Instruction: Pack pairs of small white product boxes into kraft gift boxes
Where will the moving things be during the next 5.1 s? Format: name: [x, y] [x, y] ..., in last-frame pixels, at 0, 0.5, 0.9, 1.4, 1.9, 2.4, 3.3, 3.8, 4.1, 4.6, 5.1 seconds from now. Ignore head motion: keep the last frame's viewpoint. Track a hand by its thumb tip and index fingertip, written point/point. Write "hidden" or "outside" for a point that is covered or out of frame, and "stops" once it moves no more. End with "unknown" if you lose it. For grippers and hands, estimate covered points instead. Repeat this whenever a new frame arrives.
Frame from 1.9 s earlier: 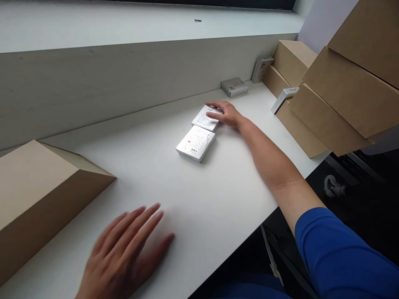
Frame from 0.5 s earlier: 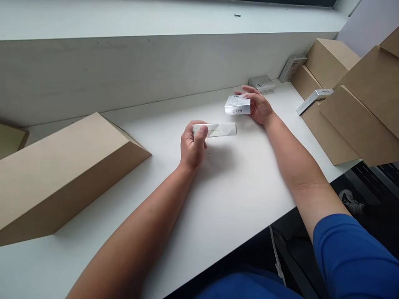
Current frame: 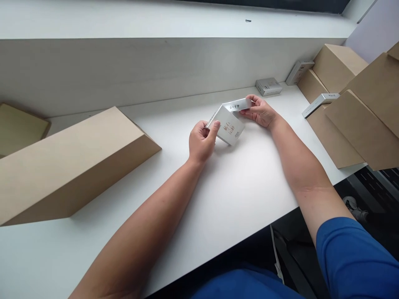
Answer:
small white product box: [226, 125] [225, 126] [221, 124] [220, 119] [220, 124] stops
small white product box: [238, 105] [245, 103] [223, 102] [235, 101] [232, 132] [197, 117] [222, 110] [225, 109] stops
kraft gift box with hinged lid: [395, 51] [395, 51] [395, 51] [395, 51] [395, 51] [395, 51] [395, 51] [395, 51] [344, 95] [288, 145] [243, 180]
left hand: [221, 120]/[211, 133] [215, 118]/[211, 130] [211, 119]/[210, 128] [213, 123]/[203, 121] [237, 140]/[221, 114] [187, 110]/[184, 114] [223, 137]/[212, 121] [223, 134]/[214, 122] [222, 133]/[213, 122] [217, 129]/[206, 118] [215, 125]/[207, 117]
right hand: [244, 113]/[247, 100] [251, 83]/[240, 96] [233, 87]/[241, 97] [242, 80]/[243, 79] [195, 117]/[211, 107] [194, 114]/[209, 107] [218, 100]/[221, 99] unknown

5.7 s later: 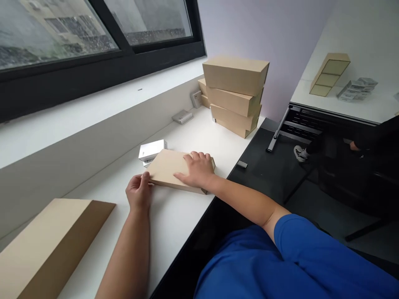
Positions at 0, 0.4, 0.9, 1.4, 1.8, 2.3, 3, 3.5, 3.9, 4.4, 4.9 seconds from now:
small white product box: [148, 161] [148, 161] [148, 161] [148, 161] [148, 161] [148, 161] [148, 161] [148, 161] [148, 161] [147, 163] [192, 192]
small white product box: [152, 150] [152, 150] [152, 150] [152, 150] [152, 150] [152, 150] [152, 150] [152, 150] [153, 149] [142, 154] [196, 182]
kraft gift box with hinged lid: [178, 171] [178, 180] [168, 187] [142, 184] [141, 189] [166, 176] [196, 174] [173, 190] stops
left hand: [147, 172]/[148, 174] [144, 183]/[145, 192] [121, 194]/[127, 189] [115, 211]/[44, 204] [129, 198]/[62, 197] [136, 193]/[135, 189] [170, 190]/[178, 185] [149, 189]/[149, 191] [147, 190]/[147, 192] [148, 192]/[149, 194] [150, 192]/[151, 194]
right hand: [173, 173]/[185, 159] [174, 173]/[183, 161] [172, 166]/[176, 161] [184, 138]/[169, 152] [174, 146]/[166, 147] [177, 147]/[182, 146] [207, 136]/[211, 132] [178, 132]/[180, 117] [148, 168]/[142, 142] [147, 168]/[134, 154] [198, 199]/[183, 179]

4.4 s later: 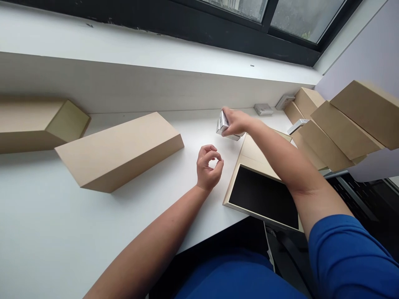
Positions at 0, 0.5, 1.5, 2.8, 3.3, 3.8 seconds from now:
small white product box: [227, 132] [267, 195] [267, 205] [258, 198] stops
small white product box: [228, 123] [278, 189] [285, 207] [278, 204] stops
kraft gift box with hinged lid: [262, 184] [262, 184] [267, 187] [255, 177] stops
small white product box: [297, 125] [297, 125] [297, 125] [289, 128] [281, 104] [281, 99]
left hand: [219, 160]/[220, 162] [222, 162]/[222, 164] [242, 179]/[239, 178] [238, 172]/[234, 177] stops
right hand: [225, 136]/[222, 118] [276, 211]/[261, 175] [263, 198]/[264, 198] [282, 123]/[286, 119] [280, 104]/[286, 102] [290, 92]/[291, 87]

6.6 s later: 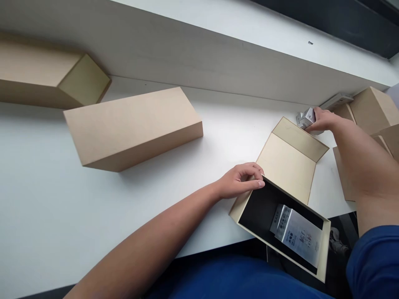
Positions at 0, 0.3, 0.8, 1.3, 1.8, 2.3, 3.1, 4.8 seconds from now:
kraft gift box with hinged lid: [284, 209] [286, 215] [284, 215] [286, 212] [282, 212] [282, 215] [281, 221] hidden
small white product box: [314, 114] [317, 112] [277, 220] [272, 210] [272, 211] [272, 217] [276, 243] [290, 253]
small white product box: [306, 120] [308, 117] [255, 217] [258, 211] [258, 212] [258, 216] [260, 234] [264, 251]
left hand: [265, 186]/[258, 188] [267, 186]/[259, 188] [267, 182]/[262, 183] [264, 171]/[262, 180] [264, 168]/[267, 175] [268, 178]/[269, 176] [268, 198]/[269, 191] unknown

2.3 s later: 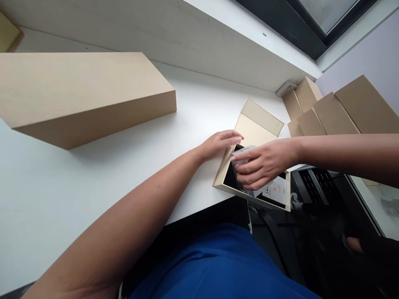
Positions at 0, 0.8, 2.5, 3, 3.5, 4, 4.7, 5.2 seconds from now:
small white product box: [249, 169] [254, 185] [263, 174] [244, 167] [242, 174] [245, 177] [241, 172] [240, 171]
small white product box: [238, 169] [241, 182] [245, 177] [232, 169] hidden hidden [235, 184] [233, 184]
left hand: [242, 139]/[242, 142] [243, 158]/[244, 155] unknown
right hand: [247, 181]/[242, 182] [256, 198]/[248, 202] [248, 189]/[251, 144] [244, 184]/[232, 148] [234, 190]/[231, 154] [258, 191]/[250, 164] [257, 184]/[250, 160] [253, 187]/[250, 163]

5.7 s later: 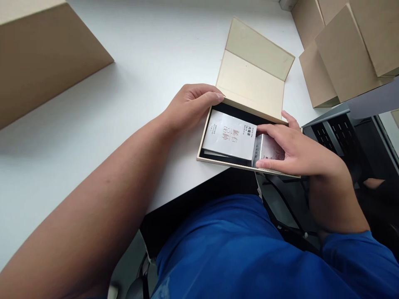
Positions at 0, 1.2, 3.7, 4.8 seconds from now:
kraft gift box with hinged lid: [248, 121] [253, 121] [267, 107] [266, 111]
left hand: [223, 97]/[223, 107] [223, 101]/[224, 106] [226, 111]/[232, 76] [223, 112]/[231, 78]
right hand: [255, 160]/[250, 132] [254, 141]/[249, 142] [320, 36]/outside [263, 56]/[281, 41]

